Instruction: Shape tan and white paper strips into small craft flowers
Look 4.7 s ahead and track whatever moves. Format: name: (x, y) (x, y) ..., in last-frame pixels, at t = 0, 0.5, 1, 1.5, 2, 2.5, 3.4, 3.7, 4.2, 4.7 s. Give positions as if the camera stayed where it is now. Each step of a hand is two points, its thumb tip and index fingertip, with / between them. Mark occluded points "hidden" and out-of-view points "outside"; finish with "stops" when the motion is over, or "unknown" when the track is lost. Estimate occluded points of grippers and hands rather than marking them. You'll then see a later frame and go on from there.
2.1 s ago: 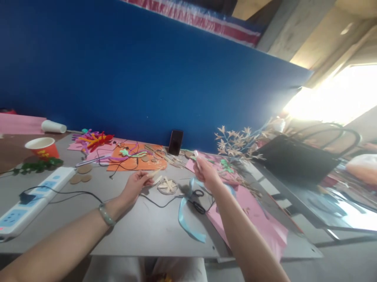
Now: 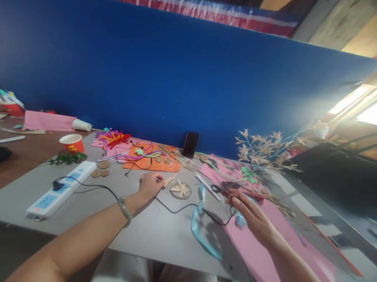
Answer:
black-handled scissors: (225, 192) (221, 199) (228, 204) (204, 181) (190, 185) (186, 186) (186, 184) (187, 185) (185, 186) (188, 185)
long tan paper strip: (169, 181) (170, 181) (170, 182) (169, 172) (170, 170) (172, 179) (177, 187) (178, 189) (178, 191) (175, 188)
left hand: (163, 181)/(163, 182) (163, 182)/(162, 183) (163, 182)/(162, 184) (164, 175)/(162, 177) (165, 174)/(162, 177) (167, 178)/(165, 181) (176, 188)/(174, 189) (178, 192)/(175, 194) (179, 198)/(175, 200) (176, 193)/(173, 196)
right hand: (234, 198)/(227, 195) (230, 205)/(223, 205) (234, 204)/(227, 214) (207, 176)/(204, 181) (186, 190)/(191, 183) (182, 189)/(189, 183) (180, 190)/(189, 181) (179, 191)/(189, 183) (178, 195)/(187, 185) (181, 192)/(190, 183)

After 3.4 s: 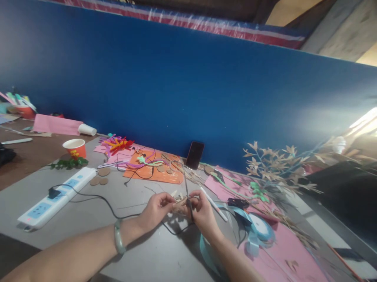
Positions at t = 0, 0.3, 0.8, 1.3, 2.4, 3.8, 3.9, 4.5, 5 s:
black-handled scissors: (188, 200) (189, 202) (187, 203) (190, 201) (182, 210) (180, 211) stops
long tan paper strip: (178, 202) (179, 206) (179, 208) (175, 204) (169, 190) (170, 194) (170, 194) (170, 196) (171, 199)
left hand: (177, 204)/(174, 205) (179, 208)/(176, 211) (179, 216)/(175, 218) (177, 210)/(174, 212) (167, 186)/(165, 189) (169, 193)/(168, 196) (169, 193)/(168, 196) (170, 194)/(168, 197) (171, 199)/(168, 201)
right hand: (181, 207)/(192, 196) (180, 208)/(191, 199) (179, 213)/(189, 201) (182, 209)/(192, 199) (181, 221)/(186, 211) (176, 220)/(184, 212) (176, 221)/(185, 212) (177, 218)/(186, 212) (174, 219)/(185, 215)

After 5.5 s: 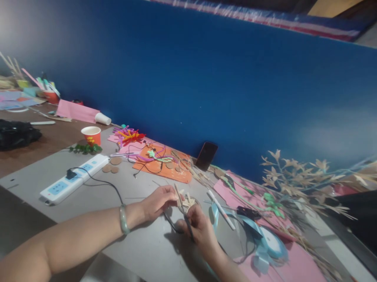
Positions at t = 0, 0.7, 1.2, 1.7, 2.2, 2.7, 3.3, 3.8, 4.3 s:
black-handled scissors: (184, 212) (184, 213) (184, 214) (198, 210) (210, 203) (202, 203) (198, 207) (203, 207) (204, 204)
bunch of short tan paper pieces: (187, 201) (187, 201) (187, 201) (187, 201) (187, 201) (187, 201) (183, 206) (174, 203) (174, 203)
left hand: (182, 199)/(175, 200) (182, 204)/(177, 201) (181, 206)/(179, 204) (170, 198)/(169, 198) (152, 192)/(152, 192) (170, 192)/(173, 190) (173, 187)/(180, 187) unknown
right hand: (179, 219)/(191, 221) (180, 219)/(191, 222) (179, 219)/(191, 222) (194, 213)/(201, 214) (204, 202)/(211, 209) (203, 206)/(206, 205) (194, 208)/(200, 204) (198, 205)/(206, 203) (201, 204)/(207, 203)

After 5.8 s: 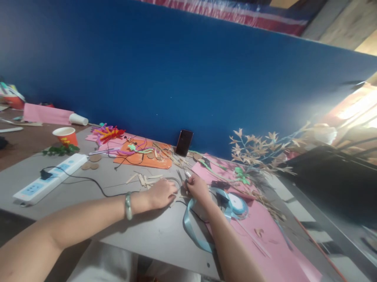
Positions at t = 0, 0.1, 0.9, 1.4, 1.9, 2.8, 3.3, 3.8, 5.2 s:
black-handled scissors: (184, 186) (184, 185) (187, 185) (183, 185) (185, 183) (175, 187) (175, 187) (175, 187) hidden
left hand: (176, 196)/(173, 197) (181, 197)/(176, 195) (185, 194)/(182, 195) (148, 185)/(147, 187) (162, 149)/(160, 150) (151, 177)/(152, 178) (145, 184)/(146, 187) (155, 180)/(154, 180) (195, 182)/(203, 171)
right hand: (187, 183)/(190, 184) (187, 184)/(190, 184) (193, 184)/(194, 183) (186, 184)/(190, 184) (185, 183)/(189, 184) (176, 192)/(179, 189) (175, 189)/(177, 188) (178, 189)/(178, 187) (181, 182)/(181, 181)

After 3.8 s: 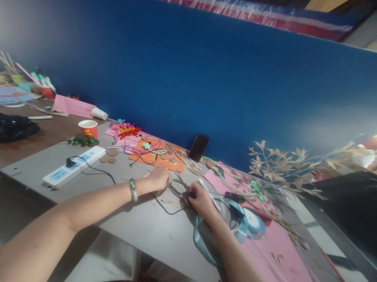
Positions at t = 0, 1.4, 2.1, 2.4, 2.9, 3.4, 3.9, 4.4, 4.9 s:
black-handled scissors: (187, 193) hidden (193, 185) (196, 187) (196, 188) (191, 189) (186, 193) (186, 192) (194, 189)
left hand: (167, 182)/(165, 182) (213, 192)/(221, 182) (164, 195)/(166, 197) (171, 199)/(168, 198) (174, 205)/(170, 204) (172, 196)/(171, 197) (169, 200)/(167, 202) (168, 197)/(169, 199) (166, 197)/(167, 198)
right hand: (190, 196)/(191, 193) (193, 188)/(193, 187) (194, 190)/(196, 188) (198, 191)/(199, 189) (195, 190)/(197, 190) (187, 194)/(188, 197) (185, 199)/(188, 204) (185, 200)/(186, 204) (190, 191)/(192, 197)

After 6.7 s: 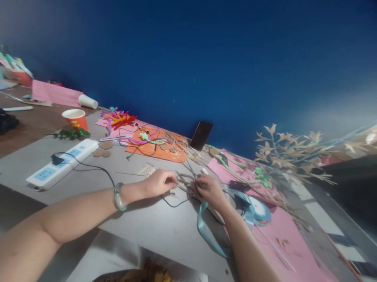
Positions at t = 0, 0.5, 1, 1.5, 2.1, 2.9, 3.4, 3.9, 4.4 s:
black-handled scissors: (196, 180) (196, 180) (198, 180) (199, 178) (204, 177) (189, 186) stops
short tan paper strip: (178, 185) (180, 181) (176, 180) (176, 181) (175, 176) (177, 177) (176, 180) stops
left hand: (176, 185)/(174, 186) (180, 185)/(180, 179) (180, 180)/(177, 182) (181, 180)/(177, 182) (177, 174)/(174, 176) (177, 173)/(176, 175) stops
right hand: (194, 184)/(195, 189) (196, 185)/(198, 190) (197, 184)/(197, 188) (195, 181)/(197, 186) (199, 181)/(196, 179) (183, 191)/(186, 181) (180, 192)/(184, 185) stops

